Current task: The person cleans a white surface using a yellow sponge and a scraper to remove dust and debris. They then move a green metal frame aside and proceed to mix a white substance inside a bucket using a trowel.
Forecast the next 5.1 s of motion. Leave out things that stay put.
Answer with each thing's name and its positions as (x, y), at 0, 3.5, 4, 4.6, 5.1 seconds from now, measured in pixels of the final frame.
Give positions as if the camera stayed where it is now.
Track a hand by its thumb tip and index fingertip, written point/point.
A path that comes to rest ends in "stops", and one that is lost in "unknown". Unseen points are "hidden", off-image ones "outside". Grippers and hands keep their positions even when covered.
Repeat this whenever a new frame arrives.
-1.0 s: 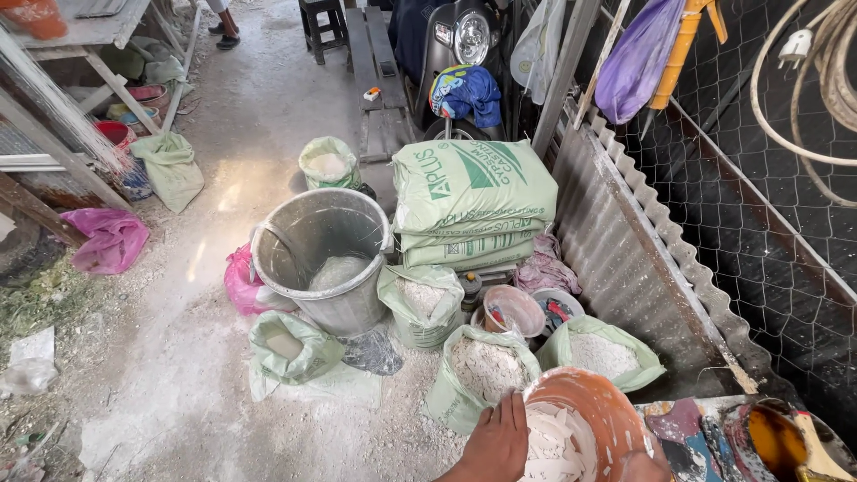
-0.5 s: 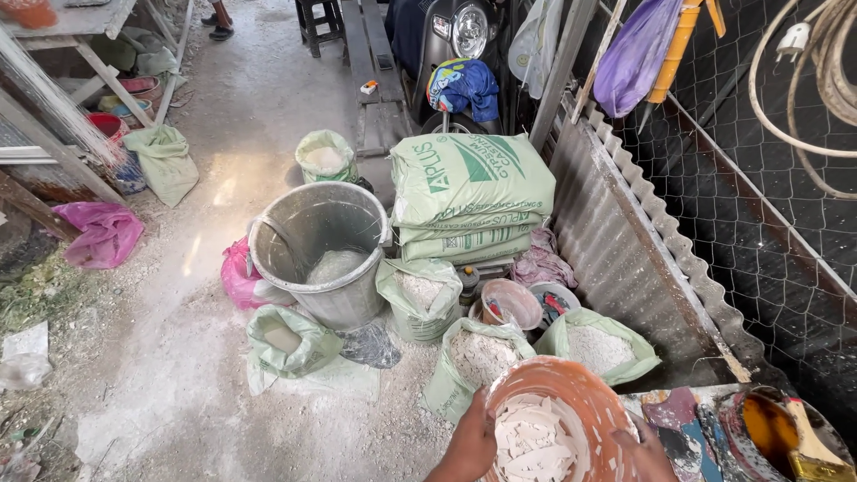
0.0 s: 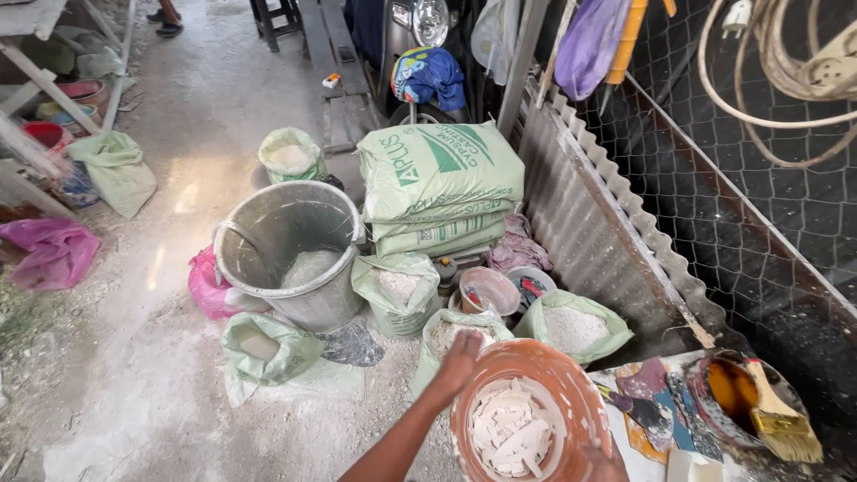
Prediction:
orange plastic bucket: (530, 415) (564, 363) (546, 307) (565, 400) (548, 432)
left hand: (481, 343)/(470, 339) (452, 330)/(480, 323) (466, 309)/(471, 291) (479, 356)/(487, 340) (488, 371)/(494, 368)

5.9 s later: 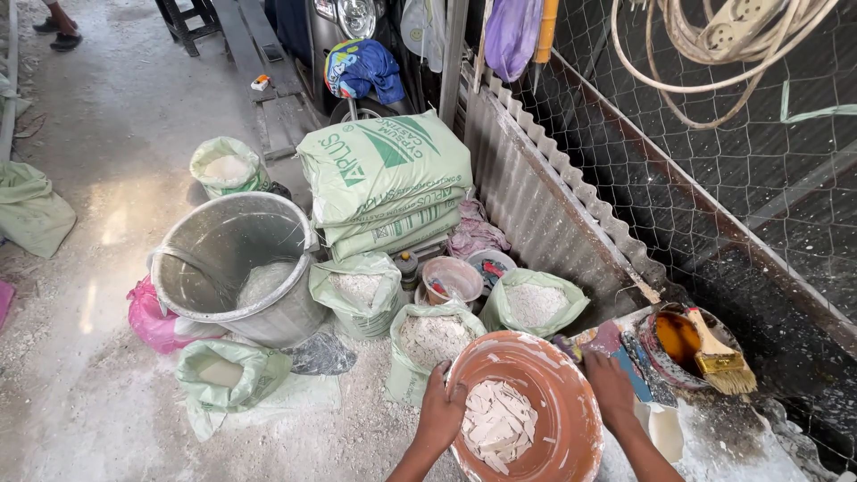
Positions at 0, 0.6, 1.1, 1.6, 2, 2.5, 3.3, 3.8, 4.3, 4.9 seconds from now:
orange plastic bucket: (522, 408) (525, 391) (532, 427) (520, 414) (513, 418) (508, 422) (510, 439) (503, 436) (499, 428) (497, 431)
scraper with purple and yellow handle: (597, 364) (510, 427) (494, 407) (559, 445) (556, 452) (512, 393) (546, 435) (549, 418) (533, 403) (514, 401)
left hand: (459, 381)/(443, 362) (513, 400)/(519, 396) (505, 404)/(502, 378) (559, 439)/(569, 419) (555, 434)/(560, 412) (541, 402)/(541, 393) (543, 439)/(555, 409) (556, 443)/(568, 423) (540, 428)/(548, 402) (528, 416)/(532, 395)
right hand: (582, 372)/(585, 352) (526, 451)/(516, 430) (592, 407)/(595, 385) (600, 383)/(580, 373) (589, 376)/(574, 370) (583, 384)/(570, 375) (588, 406)/(584, 389) (589, 393)/(564, 385) (587, 399)/(563, 387) (584, 413)/(569, 399)

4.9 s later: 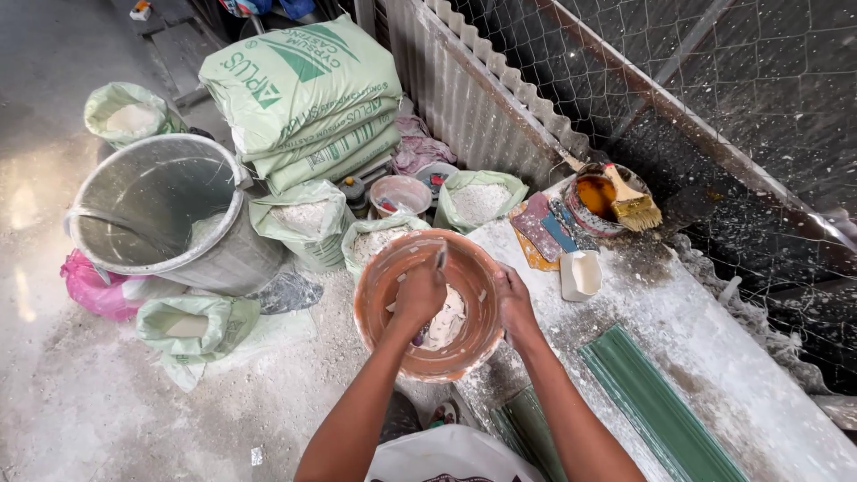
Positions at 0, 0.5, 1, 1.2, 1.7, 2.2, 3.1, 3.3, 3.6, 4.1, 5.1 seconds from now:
orange plastic bucket: (430, 305) (438, 307) (441, 305) (433, 307) (429, 307) (444, 300) (478, 299) (473, 300) (472, 299) (470, 307) (461, 294)
scraper with purple and yellow handle: (437, 273) (465, 294) (481, 314) (439, 277) (471, 307) (475, 306) (460, 288) (457, 285) (429, 298) (420, 282) hidden
left hand: (451, 283)/(454, 266) (463, 293)/(470, 277) (478, 307)/(493, 287) (460, 292)/(464, 284) (466, 304)/(470, 292) (479, 303)/(485, 283) (511, 303)/(508, 288) (496, 298)/(495, 288) (473, 288)/(472, 288) (466, 278)/(467, 274) (476, 325)/(472, 326)
right hand: (501, 270)/(489, 264) (510, 292)/(508, 283) (510, 264)/(495, 266) (503, 266)/(485, 270) (499, 274)/(492, 281) (521, 270)/(514, 275) (489, 241)/(482, 244) (481, 240)/(478, 239) (478, 237)/(474, 238) (466, 239)/(466, 237) (455, 229)/(456, 230)

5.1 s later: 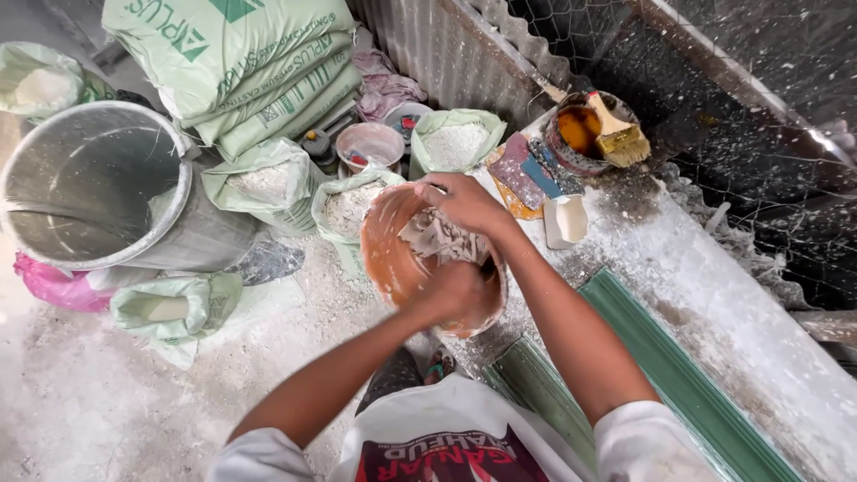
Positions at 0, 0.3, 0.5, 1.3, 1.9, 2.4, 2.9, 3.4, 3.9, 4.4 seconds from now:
orange plastic bucket: (433, 260) (434, 256) (436, 256) (453, 262) (455, 265) (456, 260) (456, 235) (458, 240) (482, 234) (482, 236)
scraper with purple and yellow handle: hidden hidden hidden (452, 290) (453, 265) (472, 264) (464, 210) (419, 233) (502, 235) (500, 248)
left hand: (455, 284)/(450, 285) (461, 270)/(458, 269) (458, 269)/(451, 265) (482, 251)/(481, 238) (481, 245)/(487, 235) (474, 259)/(477, 254) (470, 242)/(468, 237) (455, 231)/(455, 230) (493, 256)/(506, 234) (487, 273)/(510, 256)
right hand: (416, 190)/(419, 189) (419, 190)/(423, 188) (421, 191)/(422, 189) (425, 197)/(425, 196) (426, 196)/(428, 199) (429, 191)/(429, 195) (454, 169)/(452, 172) (450, 171)/(446, 173) (499, 170)/(489, 172) (499, 169)/(489, 170)

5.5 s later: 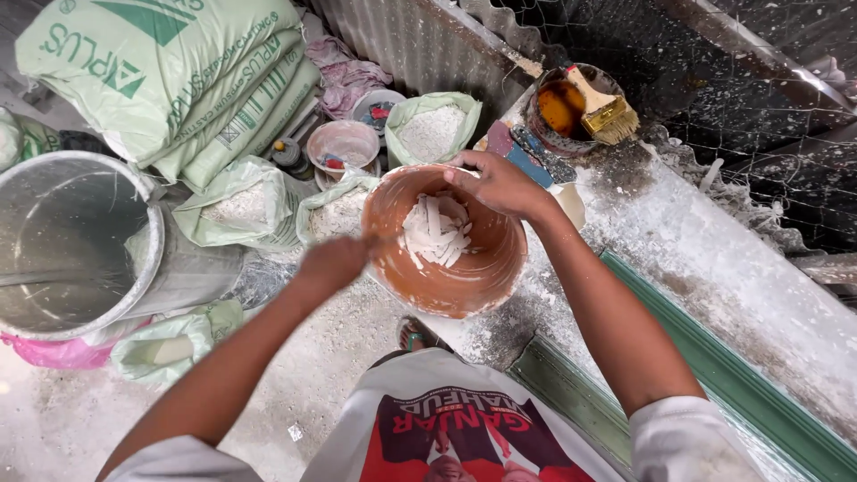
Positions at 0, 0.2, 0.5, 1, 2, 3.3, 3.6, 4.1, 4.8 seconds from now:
orange plastic bucket: (445, 241) (450, 245) (498, 233) (529, 237) (321, 213) (375, 184) (384, 245) (566, 197) (769, 244)
scraper with purple and yellow handle: (375, 241) (401, 196) (395, 223) (420, 234) (472, 257) (472, 257) (472, 257) (472, 257) (562, 171)
left hand: (373, 262)/(387, 244) (367, 229)/(378, 212) (395, 255)/(394, 244) (405, 252)/(416, 235) (221, 238)/(265, 241) (340, 209)/(284, 169) (269, 245)/(299, 219) (456, 221)/(450, 205) (483, 184)/(486, 175)
right hand: (445, 174)/(447, 174) (449, 179)/(448, 174) (550, 202)/(546, 184) (589, 221)/(582, 205) (398, 182)/(368, 184) (455, 177)/(441, 167) (483, 151)/(462, 140) (634, 249)/(625, 228) (785, 310)/(777, 286)

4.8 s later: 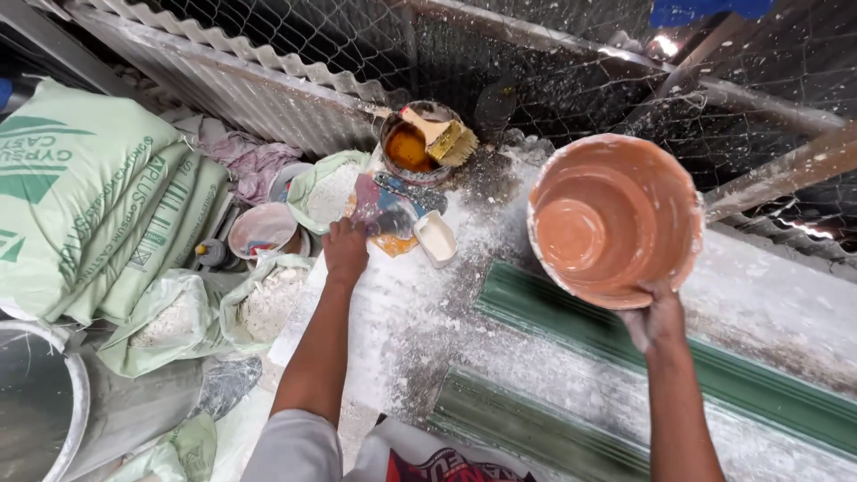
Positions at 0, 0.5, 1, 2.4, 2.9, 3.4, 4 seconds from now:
orange plastic bucket: (615, 221) (567, 206) (569, 215) (573, 212) (580, 205) (599, 196) (367, 323)
scraper with purple and yellow handle: (378, 225) (404, 202) (404, 202) (404, 202) (404, 202) (404, 202) hidden
wide wooden paintbrush: (439, 135) (439, 136) (418, 103) (424, 122) (437, 98) (385, 115) (182, 371)
left hand: (356, 239)/(358, 229) (437, 135)/(420, 131) (429, 109)/(418, 103) (430, 132)/(427, 114) (441, 123)/(443, 110) (372, 118)/(361, 103) (160, 373)/(179, 328)
right hand: (643, 280)/(637, 256) (596, 253)/(596, 236) (599, 264)/(595, 253) (604, 262)/(599, 251) (609, 259)/(603, 251) (623, 254)/(613, 238) (438, 348)/(434, 316)

